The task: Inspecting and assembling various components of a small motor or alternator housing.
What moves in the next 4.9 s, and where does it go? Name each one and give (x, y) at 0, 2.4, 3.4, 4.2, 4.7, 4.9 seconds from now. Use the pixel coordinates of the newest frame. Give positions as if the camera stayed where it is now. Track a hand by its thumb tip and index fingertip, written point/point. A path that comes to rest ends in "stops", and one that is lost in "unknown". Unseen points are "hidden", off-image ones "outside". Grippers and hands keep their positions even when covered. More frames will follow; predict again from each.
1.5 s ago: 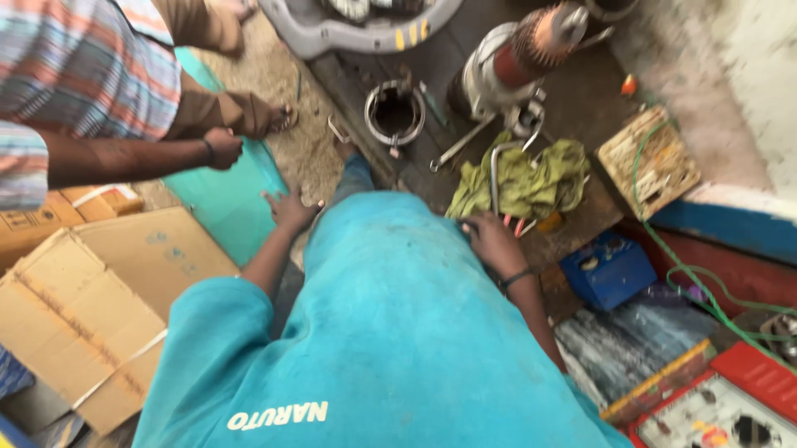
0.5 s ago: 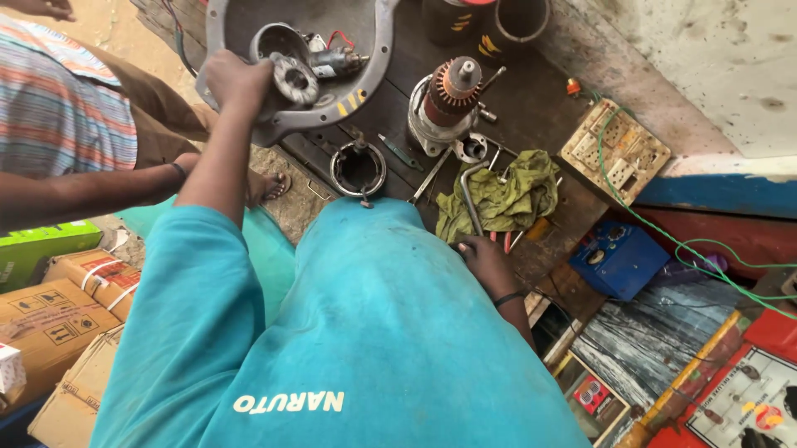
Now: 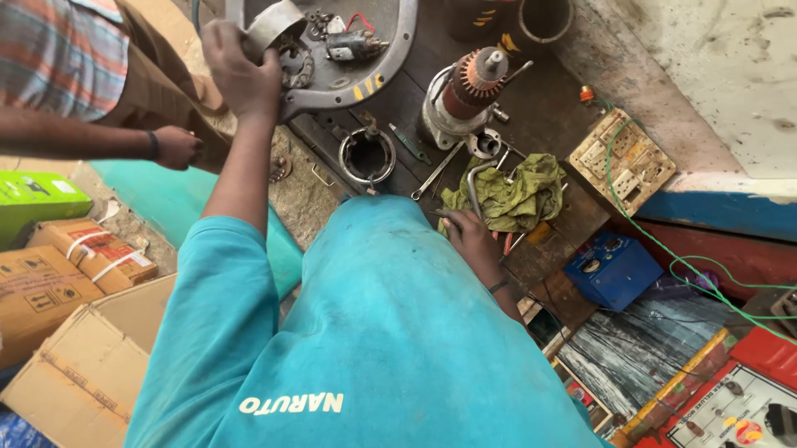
round silver motor end cover: (273, 29) hidden (414, 197) (427, 221) (425, 225) (439, 237)
round metal brush holder plate: (295, 65) hidden (313, 71) stops
thin metal scraping tool: (448, 221) (542, 239) (496, 232) hidden hidden hidden
right hand: (447, 221)/(445, 212) (443, 374)/(383, 338) (509, 238)/(506, 229) (436, 250)/(442, 244) (441, 257)/(438, 248) (440, 281)/(437, 264)

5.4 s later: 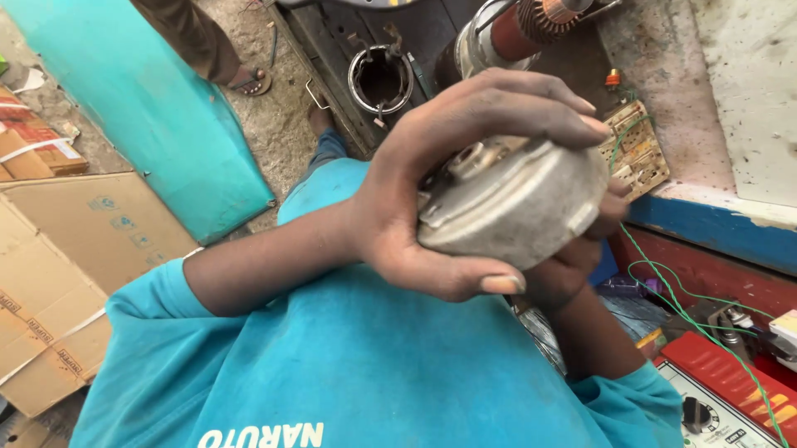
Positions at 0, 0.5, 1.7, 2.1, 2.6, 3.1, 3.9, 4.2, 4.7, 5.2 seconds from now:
round silver motor end cover: (513, 203) (522, 202) (521, 184) (524, 177) (528, 193) (539, 173) (490, 132) (487, 130) (485, 135) (485, 138)
left hand: (495, 281)/(575, 125) (501, 282)/(576, 134) (501, 267)/(579, 108) (486, 257)/(575, 104) (475, 280)/(572, 129) (537, 250)/(566, 93) (505, 155)/(511, 60) (515, 153)/(517, 65) (511, 154)/(520, 60) (506, 157)/(515, 66)
right hand: (474, 247)/(493, 220) (470, 259)/(489, 232) (473, 240)/(491, 214) (464, 230)/(469, 213) (472, 243)/(471, 229) (492, 217)/(502, 213) (461, 195)/(460, 196) (466, 187)/(476, 175) (457, 192)/(458, 185) (463, 188)/(463, 181)

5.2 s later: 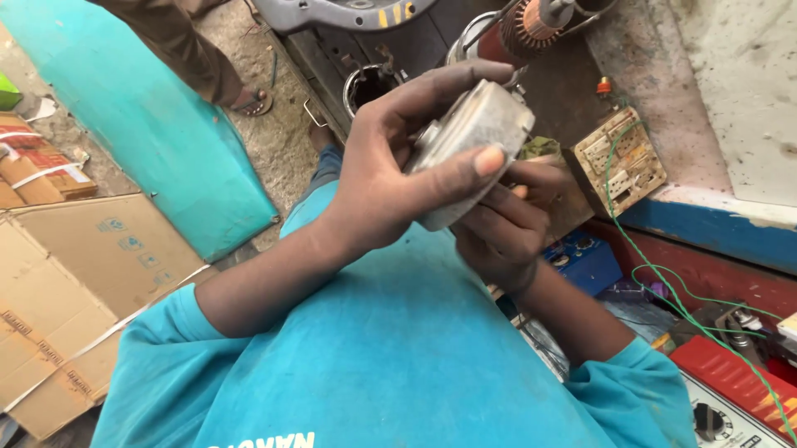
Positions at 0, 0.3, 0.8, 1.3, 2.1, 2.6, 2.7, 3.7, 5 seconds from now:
round silver motor end cover: (471, 147) (475, 146) (472, 184) (486, 213) (470, 164) (459, 138) (450, 135) (453, 155) (466, 205)
left hand: (489, 163)/(497, 79) (478, 181)/(494, 78) (442, 259)/(499, 115) (449, 296)/(522, 145) (446, 242)/(502, 88) (444, 200)/(476, 59) (432, 201)/(466, 59) (409, 142)/(458, 70) (447, 250)/(490, 135)
right hand: (457, 196)/(456, 189) (452, 211)/(454, 214) (525, 221)/(544, 215) (447, 236)/(474, 214) (430, 210)/(441, 192) (437, 200)/(440, 186) (434, 206)/(440, 197) (492, 177)/(498, 173) (440, 239)/(449, 207)

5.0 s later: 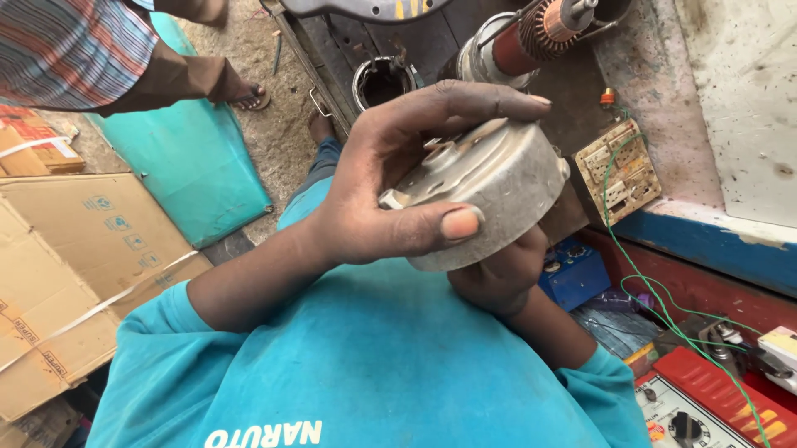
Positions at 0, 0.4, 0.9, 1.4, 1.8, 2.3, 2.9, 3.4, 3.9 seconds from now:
round silver motor end cover: (483, 189) (480, 168) (477, 151) (481, 157) (485, 160) (467, 152) (460, 178) (442, 142) (452, 136)
left hand: (462, 231)/(512, 121) (451, 197)/(507, 93) (453, 181)/(510, 85) (474, 175)/(517, 94) (477, 176)/(521, 94) (438, 169)/(498, 75) (427, 209)/(496, 100) (414, 145)/(472, 62) (438, 143)/(481, 57)
right hand: (439, 230)/(452, 197) (446, 207)/(444, 190) (455, 194)/(450, 180) (452, 197)/(450, 186) (456, 208)/(453, 198) (487, 193)/(490, 195) (440, 210)/(464, 192) (432, 188)/(433, 175) (446, 180)/(446, 165)

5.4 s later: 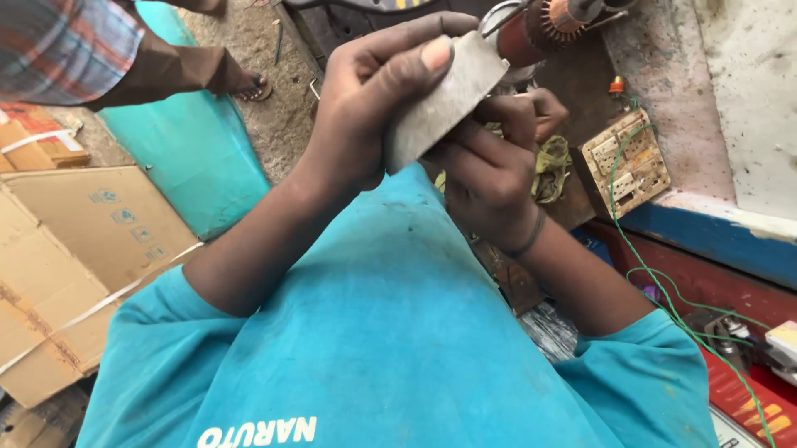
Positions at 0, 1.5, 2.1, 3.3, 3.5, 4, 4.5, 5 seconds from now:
round silver motor end cover: (446, 100) (422, 96) (375, 68) (347, 132) (343, 147) (311, 129) (301, 107) (307, 120)
thin metal scraping tool: hidden (468, 141) (411, 149) hidden hidden hidden hidden hidden
left hand: (433, 65)/(471, 39) (376, 60)/(442, 22) (304, 71)/(397, 2) (308, 178)/(383, 51) (311, 188)/(377, 67) (284, 179)/(340, 48) (230, 168)/outside (251, 213)/(329, 26)
right hand: (440, 156)/(425, 153) (484, 152)/(481, 130) (425, 154)/(431, 140) (375, 183)/(360, 173) (377, 175)/(358, 167) (352, 190)/(341, 177) (391, 172)/(397, 158) (361, 191)/(372, 156)

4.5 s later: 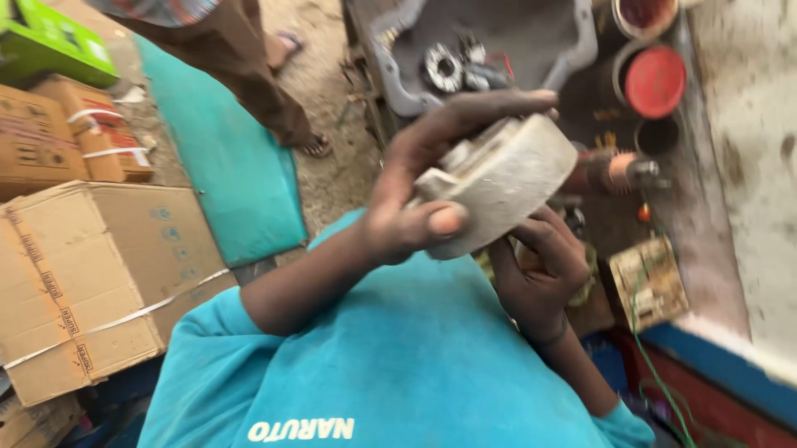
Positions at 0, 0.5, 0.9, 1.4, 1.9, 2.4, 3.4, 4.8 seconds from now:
round silver motor end cover: (501, 184) (513, 197) (501, 189) (503, 167) (501, 154) (505, 161) (522, 184) (507, 172)
left hand: (458, 222)/(525, 108) (458, 256)/(538, 134) (457, 232)/(529, 121) (463, 214)/(529, 83) (457, 175)/(521, 83) (457, 198)/(527, 85) (461, 225)/(553, 106) (448, 204)/(526, 100)
right hand: (487, 231)/(499, 221) (461, 242)/(483, 216) (464, 217)/(470, 203) (466, 208)/(463, 198) (468, 204)/(466, 200) (460, 207)/(464, 199) (495, 224)/(500, 226) (473, 212)/(470, 211)

